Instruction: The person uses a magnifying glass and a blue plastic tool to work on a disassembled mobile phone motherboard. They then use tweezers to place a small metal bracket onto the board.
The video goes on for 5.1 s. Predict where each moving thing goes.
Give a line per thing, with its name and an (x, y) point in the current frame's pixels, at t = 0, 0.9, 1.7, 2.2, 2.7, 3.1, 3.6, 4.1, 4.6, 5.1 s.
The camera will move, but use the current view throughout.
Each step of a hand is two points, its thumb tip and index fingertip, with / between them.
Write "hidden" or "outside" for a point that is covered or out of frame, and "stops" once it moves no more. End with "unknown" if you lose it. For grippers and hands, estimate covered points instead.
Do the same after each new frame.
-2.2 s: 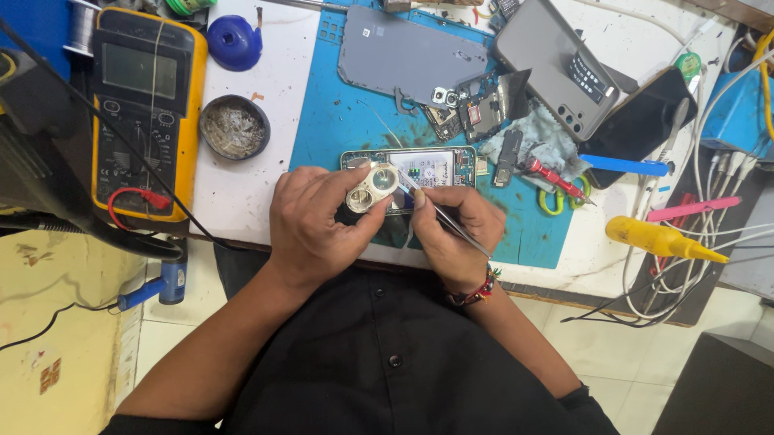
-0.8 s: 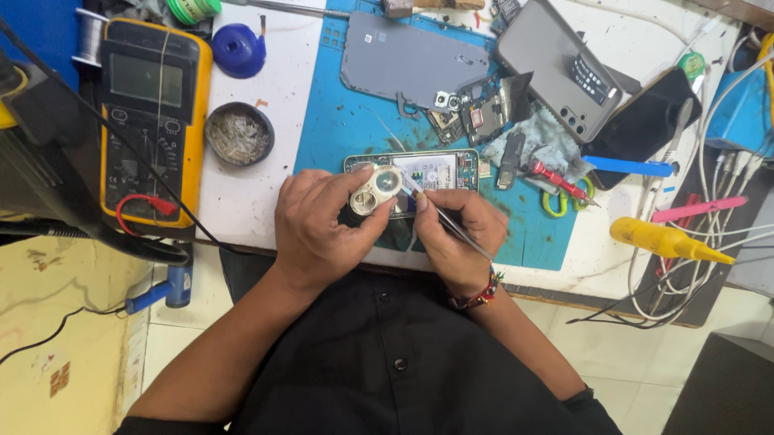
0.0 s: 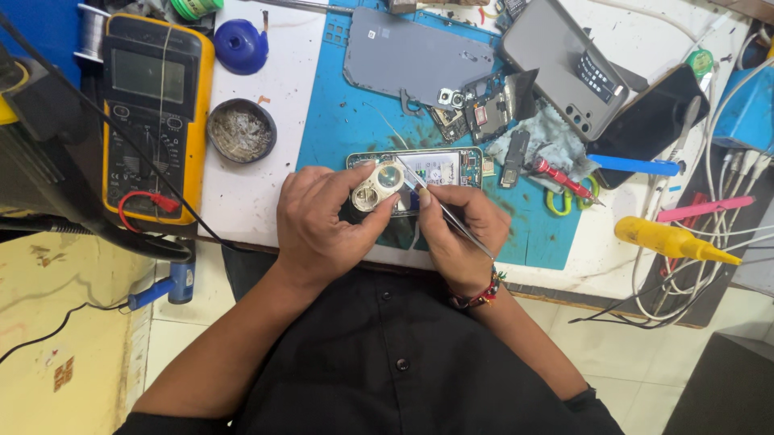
metal tweezers: (446, 211) (445, 210) (445, 209) (496, 230) (481, 338) outside outside (572, 354) (520, 290) (467, 233)
right hand: (428, 193)/(433, 190) (427, 191)/(433, 187) (425, 190)/(431, 185) (512, 231)/(496, 180) outside/(636, 398) outside/(543, 425) outside (608, 361)/(550, 324) (523, 271)/(503, 241) (430, 202)/(436, 181)

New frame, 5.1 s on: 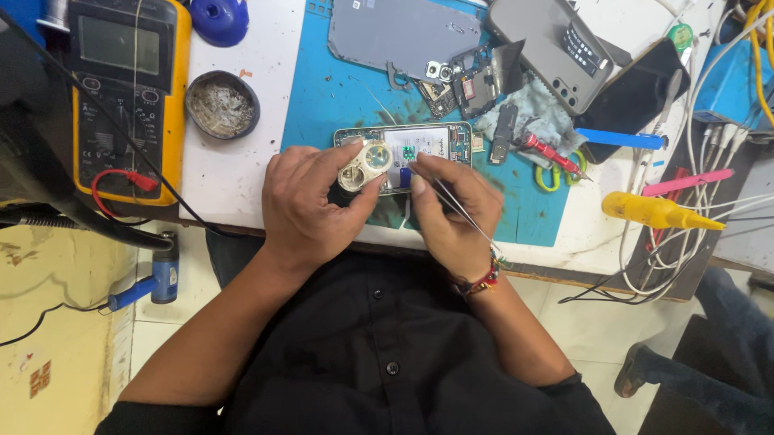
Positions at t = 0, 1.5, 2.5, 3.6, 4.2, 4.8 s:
metal tweezers: (458, 207) (442, 204) (535, 162) stops
blue plastic pry tool: (619, 139) (619, 139) (635, 137) (478, 202) (428, 203) (428, 203)
right hand: (421, 177)/(425, 155) (400, 176)/(405, 162) (593, 168)/(609, 125) (449, 201)/(461, 161) (405, 177)/(410, 171) (403, 179)/(407, 172)

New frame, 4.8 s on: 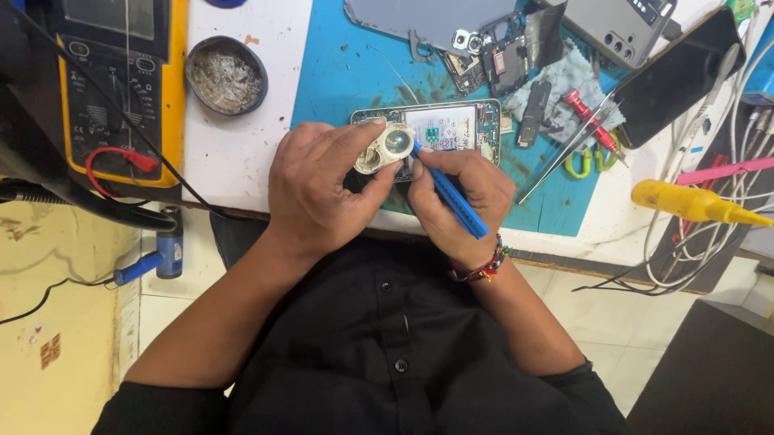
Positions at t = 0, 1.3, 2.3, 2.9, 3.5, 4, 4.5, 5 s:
blue plastic pry tool: (450, 193) (434, 206) (436, 201) (432, 201) stops

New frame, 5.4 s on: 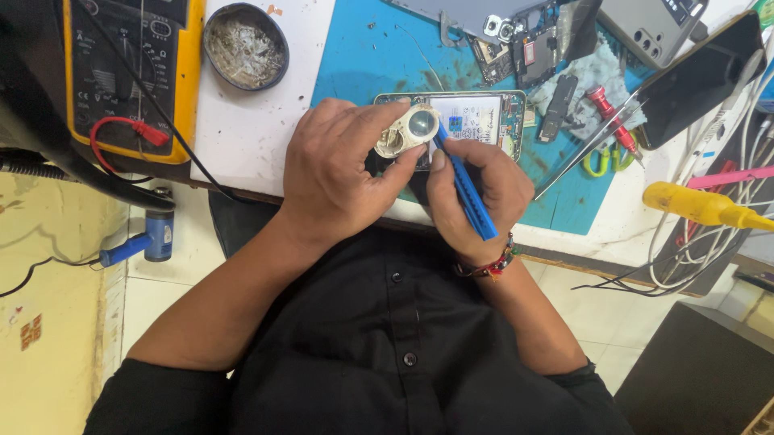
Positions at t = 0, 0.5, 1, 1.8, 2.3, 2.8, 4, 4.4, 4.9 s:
blue plastic pry tool: (466, 187) (465, 189) (463, 188) (461, 190) (462, 193) (463, 192) (452, 201) (464, 195) (461, 195)
right hand: (443, 152)/(454, 144) (438, 154)/(451, 147) (435, 153)/(447, 146) (434, 154)/(446, 149) (436, 156)/(447, 152) (437, 156)/(447, 151) (427, 161)/(436, 155) (439, 157)/(449, 152) (435, 157)/(446, 152)

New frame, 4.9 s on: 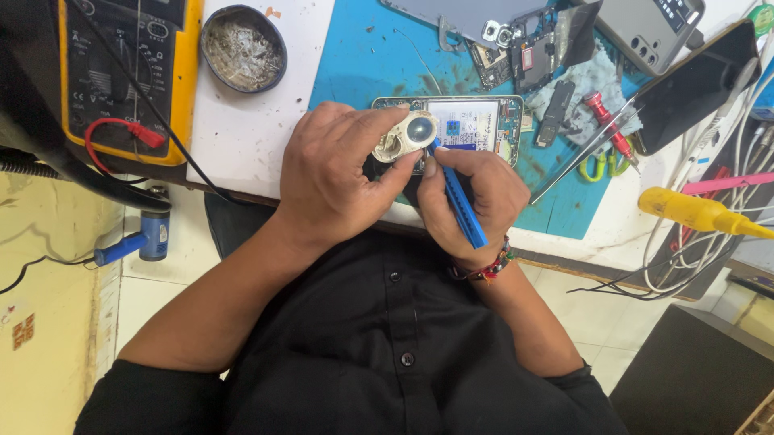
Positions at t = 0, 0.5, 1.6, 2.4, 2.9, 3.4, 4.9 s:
blue plastic pry tool: (458, 197) (457, 196) (459, 198) (478, 185) (472, 191) (469, 181) (469, 183)
opened phone with exposed battery: (446, 134) (444, 134) (445, 134) (449, 135) (452, 133) (466, 130) (469, 121)
right hand: (433, 159)/(444, 155) (432, 160)/(442, 154) (434, 161)/(443, 157) (457, 167)/(468, 159) (446, 166)/(459, 161) (449, 160)/(460, 154) (445, 160)/(452, 150)

